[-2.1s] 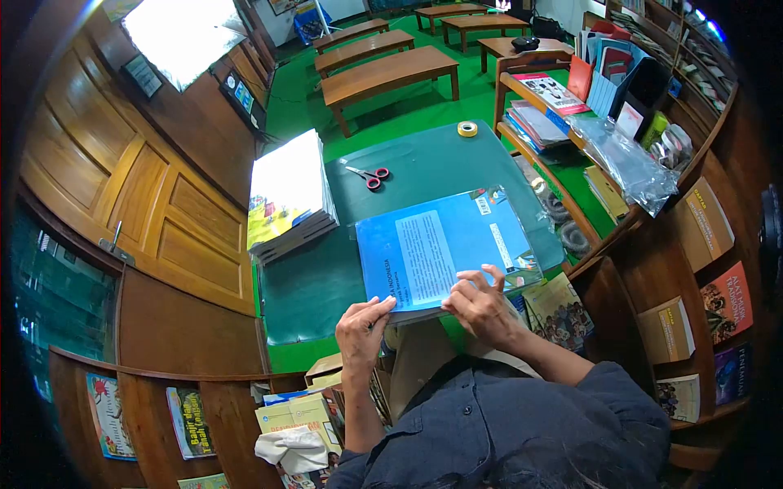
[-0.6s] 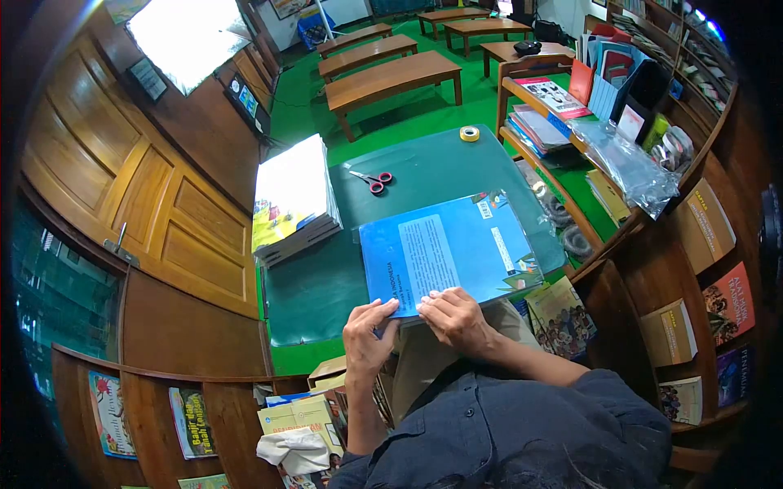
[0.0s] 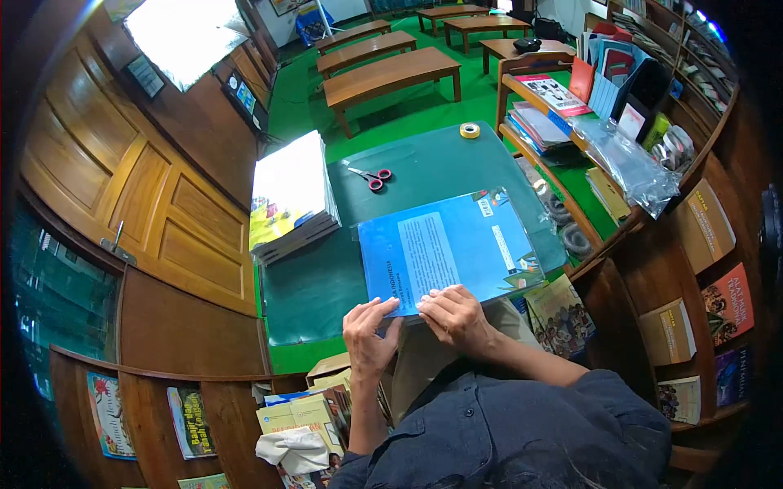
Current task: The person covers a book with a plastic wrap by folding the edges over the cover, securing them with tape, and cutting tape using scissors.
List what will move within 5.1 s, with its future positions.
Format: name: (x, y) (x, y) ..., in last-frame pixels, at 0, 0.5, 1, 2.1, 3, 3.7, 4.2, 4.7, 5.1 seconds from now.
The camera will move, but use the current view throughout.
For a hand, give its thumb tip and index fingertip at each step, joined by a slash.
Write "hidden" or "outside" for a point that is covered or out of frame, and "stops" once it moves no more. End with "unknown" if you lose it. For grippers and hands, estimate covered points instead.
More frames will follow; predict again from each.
left hand: (398, 321)/(397, 304) (398, 319)/(401, 306) (391, 318)/(400, 304) (372, 318)/(384, 301) (376, 307)/(385, 292) stops
right hand: (424, 312)/(423, 306) (425, 312)/(423, 307) (423, 311)/(423, 306) (425, 311)/(422, 305) (433, 302)/(431, 296) (542, 244)/(540, 234) (541, 254)/(540, 241) (562, 246)/(560, 235) (574, 261)/(574, 252)

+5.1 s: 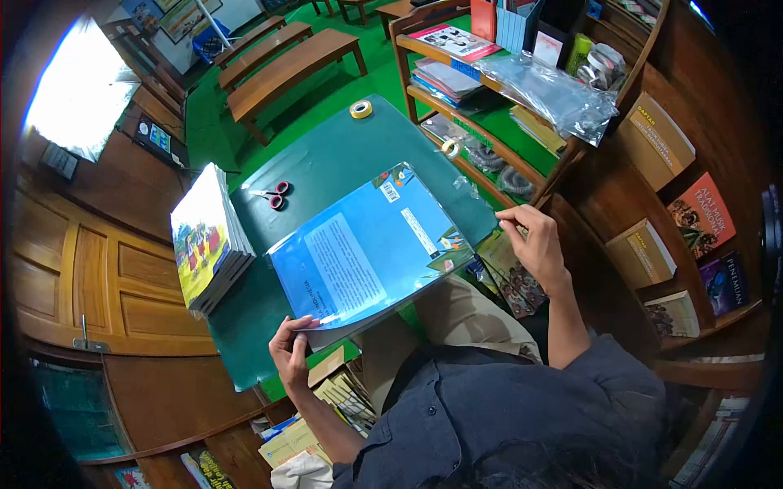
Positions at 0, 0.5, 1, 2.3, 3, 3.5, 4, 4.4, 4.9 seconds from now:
small roll of clear tape: (450, 148) (450, 148) hidden hidden hidden hidden hidden (333, 292) (334, 302)
left hand: (304, 335)/(310, 321) (304, 346)/(312, 323) (302, 355)/(311, 322) (343, 305)/(345, 296) (327, 315)/(331, 310) (316, 324)/(316, 316) (298, 321)/(293, 315) (289, 318)/(282, 311) (291, 317)/(286, 306)
right hand: (504, 224)/(501, 215) (444, 149)/(433, 130) (446, 148)/(435, 139) (360, 304)/(340, 295) (362, 319)/(339, 311) (348, 325)/(326, 320) (325, 329)/(308, 322) (298, 275)/(291, 272) (277, 193)/(277, 187)

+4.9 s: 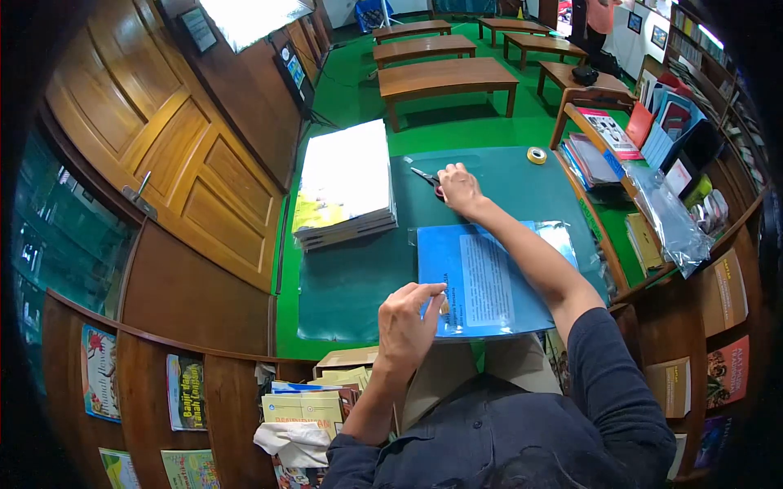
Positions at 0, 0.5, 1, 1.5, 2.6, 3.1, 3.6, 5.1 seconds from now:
red-handled scissors: (434, 182) (464, 184) (539, 274) (543, 326) (529, 333) (556, 210) (548, 194) (548, 194)
small roll of clear tape: (442, 304) (469, 299) (476, 295) (502, 323) (500, 335) (508, 313) (571, 270) (599, 241)
left hand: (436, 299)/(439, 287) (454, 302)/(457, 289) (469, 296)/(472, 283) (497, 319)/(503, 299) (492, 331)/(506, 294) (501, 312)/(498, 257) (558, 261)/(544, 228) (584, 263)/(583, 226)
right hand: (441, 183)/(443, 179) (475, 202)/(479, 190) (535, 302)/(539, 279) (549, 353)/(542, 330) (545, 353)/(531, 337) (563, 223)/(562, 212) (567, 209)/(564, 199) (599, 248)/(598, 235)

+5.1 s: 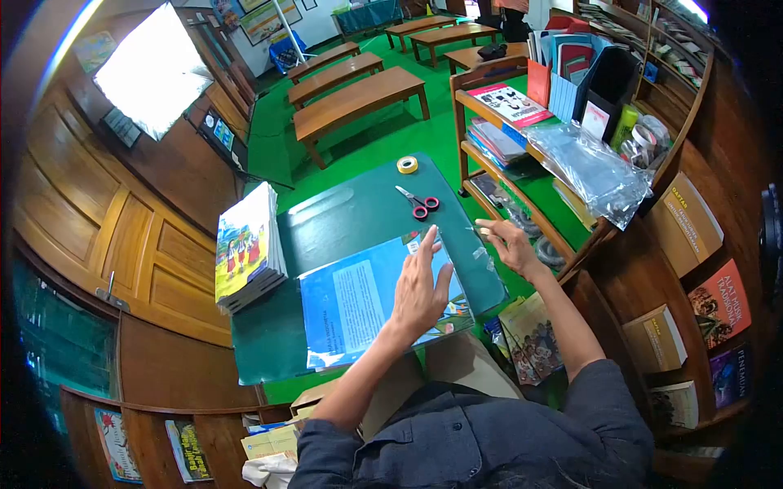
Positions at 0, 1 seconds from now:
left hand: (447, 268)/(432, 231) (344, 363)/(326, 328)
right hand: (487, 238)/(480, 226) outside

